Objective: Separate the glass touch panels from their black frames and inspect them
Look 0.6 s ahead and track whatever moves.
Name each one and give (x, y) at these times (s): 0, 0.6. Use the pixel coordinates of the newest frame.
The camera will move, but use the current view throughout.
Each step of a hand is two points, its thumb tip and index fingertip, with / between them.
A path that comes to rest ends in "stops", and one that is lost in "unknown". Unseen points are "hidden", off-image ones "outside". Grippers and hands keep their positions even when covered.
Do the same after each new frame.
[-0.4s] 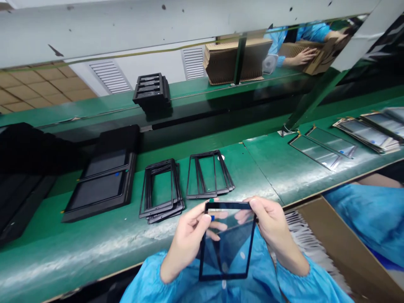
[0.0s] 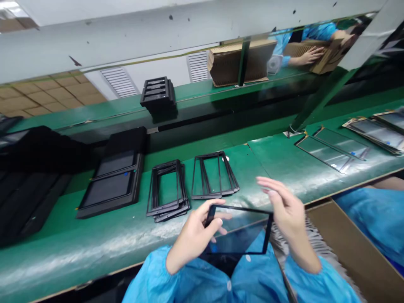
left hand: (223, 219)/(224, 201) (211, 209)/(212, 190)
right hand: (264, 194)/(255, 191) (262, 206)/(261, 200)

